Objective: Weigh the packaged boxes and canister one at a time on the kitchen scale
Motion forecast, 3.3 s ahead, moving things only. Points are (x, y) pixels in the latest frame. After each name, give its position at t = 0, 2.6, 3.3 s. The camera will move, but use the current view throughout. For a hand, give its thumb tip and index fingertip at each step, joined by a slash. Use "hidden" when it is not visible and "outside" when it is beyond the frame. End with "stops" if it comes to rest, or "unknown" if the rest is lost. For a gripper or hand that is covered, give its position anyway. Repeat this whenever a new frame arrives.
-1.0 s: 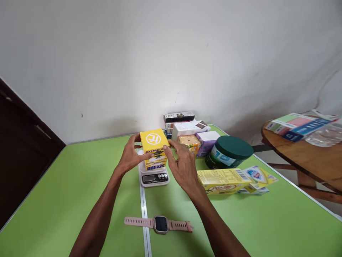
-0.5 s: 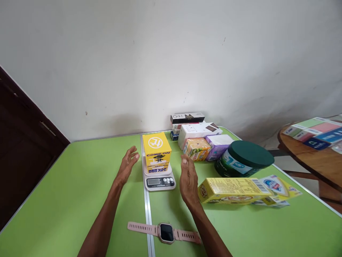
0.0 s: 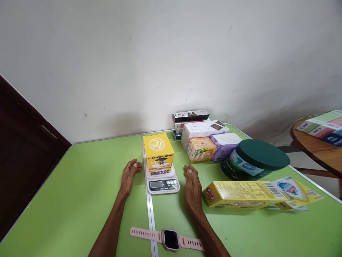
left hand: (136, 163)/(137, 160) (103, 145)/(85, 146) (244, 171)/(238, 152)
right hand: (189, 170)/(186, 164) (136, 171)/(132, 163) (237, 153)/(260, 139)

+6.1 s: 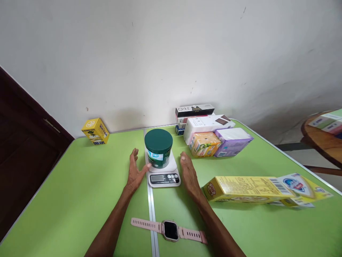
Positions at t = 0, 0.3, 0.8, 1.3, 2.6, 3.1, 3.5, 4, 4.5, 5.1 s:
dark green canister: (159, 148) (159, 147) (116, 135) (110, 129) stops
long yellow snack box: (247, 189) (247, 189) (247, 189) hidden (243, 189) (220, 164) (221, 160) (161, 151) (160, 151) (164, 152)
left hand: (149, 162)/(136, 148) (166, 161)/(152, 144) (125, 141)/(113, 136) (119, 131)/(106, 132) (226, 202)/(216, 176) (208, 173)/(202, 160) (203, 169)/(197, 156) (153, 159)/(148, 149) (132, 157)/(133, 154) (149, 165)/(142, 152)
right hand: (181, 158)/(180, 149) (167, 157)/(168, 144) (117, 142)/(123, 136) (112, 138)/(115, 134) outside/(317, 185) (280, 169)/(283, 169) (250, 172)/(252, 156) (176, 158)/(176, 148) (196, 159)/(190, 156) (180, 160)/(182, 152)

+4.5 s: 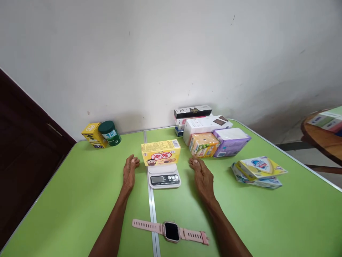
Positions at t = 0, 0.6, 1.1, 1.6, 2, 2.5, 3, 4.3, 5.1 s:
long yellow snack box: (161, 153) (165, 154) (114, 151) (93, 152) (92, 147) stops
stack of two soap boxes: (260, 172) (260, 172) (260, 172) (260, 172) (260, 172) (260, 172) (260, 172) (222, 173) (170, 156)
left hand: (133, 159)/(135, 156) (150, 166)/(143, 153) (114, 158)/(105, 154) (97, 157)/(85, 154) (98, 157)/(87, 154) unknown
right hand: (196, 160)/(191, 158) (180, 161)/(183, 153) (119, 158)/(125, 147) (98, 159)/(102, 150) (97, 161)/(104, 151) (167, 174)/(166, 165) unknown

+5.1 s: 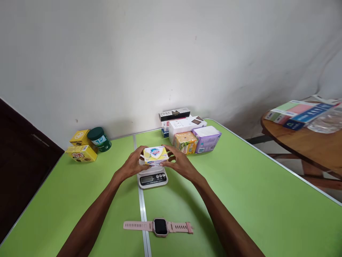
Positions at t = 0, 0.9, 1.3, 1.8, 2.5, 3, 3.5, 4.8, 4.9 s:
stack of two soap boxes: (156, 156) (148, 157) (148, 157) (148, 157) (107, 160) (105, 153) stops
orange tissue pack: (185, 143) (185, 143) (185, 143) (185, 143) (185, 143) (185, 143) (185, 143) (184, 149) (184, 150)
purple tissue pack: (206, 138) (206, 138) (206, 138) (206, 138) (206, 138) (206, 138) (206, 138) (202, 146) (205, 149)
left hand: (150, 167)/(151, 151) (120, 164)/(119, 160) (121, 165)/(120, 160) (146, 161)/(137, 156) (104, 161)/(102, 158) (104, 156)/(96, 155) (102, 159)/(91, 159) (188, 157)/(178, 145) unknown
right hand: (160, 162)/(160, 147) (174, 155)/(171, 156) (171, 157)/(169, 155) (150, 161)/(152, 154) (108, 165)/(113, 154) (109, 160)/(111, 150) (105, 166)/(110, 152) (225, 138)/(208, 146) (227, 142)/(209, 149)

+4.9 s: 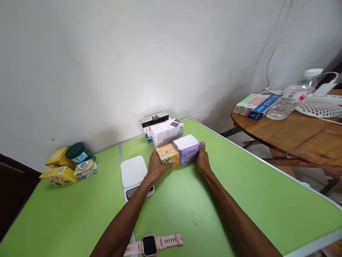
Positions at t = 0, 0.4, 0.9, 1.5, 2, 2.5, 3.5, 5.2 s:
orange tissue pack: (167, 155) (165, 162) (126, 173) (132, 172) (132, 172) (129, 174) (53, 196) (56, 189)
purple tissue pack: (187, 149) (193, 151) (193, 151) (193, 151) (193, 151) (193, 151) (193, 151) (179, 155)
right hand: (201, 142)/(189, 150) (194, 166)/(192, 151) (132, 177)/(130, 165) (156, 166)/(156, 162) (157, 165)/(156, 161) (134, 177)/(136, 166) (47, 205)/(60, 191) (195, 149)/(182, 152)

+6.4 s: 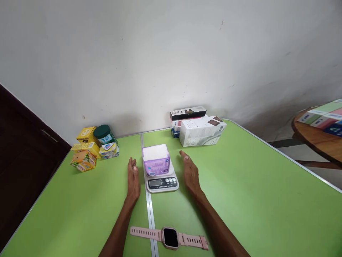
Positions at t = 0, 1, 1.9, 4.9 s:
purple tissue pack: (157, 160) (151, 162) (97, 161) (97, 161)
white carton box: (202, 131) (202, 131) (202, 131) (156, 154)
left hand: (135, 166)/(131, 158) (147, 173)/(141, 160) (98, 170)/(92, 168) (138, 158)/(141, 152)
right hand: (185, 156)/(178, 152) (156, 169)/(160, 157) (113, 159)/(121, 151) (174, 158)/(167, 150)

